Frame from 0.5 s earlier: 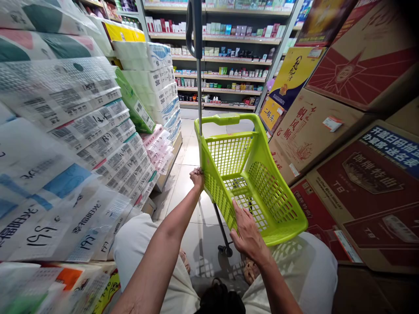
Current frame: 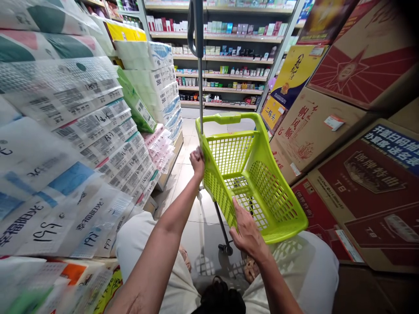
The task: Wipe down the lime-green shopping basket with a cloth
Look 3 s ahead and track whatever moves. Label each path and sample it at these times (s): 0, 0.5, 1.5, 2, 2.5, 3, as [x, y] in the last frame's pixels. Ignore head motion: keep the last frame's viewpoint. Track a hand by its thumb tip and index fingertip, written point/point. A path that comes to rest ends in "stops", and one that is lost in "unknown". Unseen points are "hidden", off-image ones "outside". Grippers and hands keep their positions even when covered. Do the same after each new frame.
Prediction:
small pinkish-grey cloth: [199, 154] [204, 156] [208, 159] [210, 179] [218, 191] [229, 206]
left hand: [201, 152]/[198, 151] [209, 160]/[204, 154] [211, 161]/[209, 156] [214, 179]/[211, 175] unknown
right hand: [234, 226]/[234, 198] [234, 225]/[234, 198] [241, 227]/[238, 198] [240, 226]/[237, 196] [242, 222]/[236, 198] [252, 214]/[242, 196]

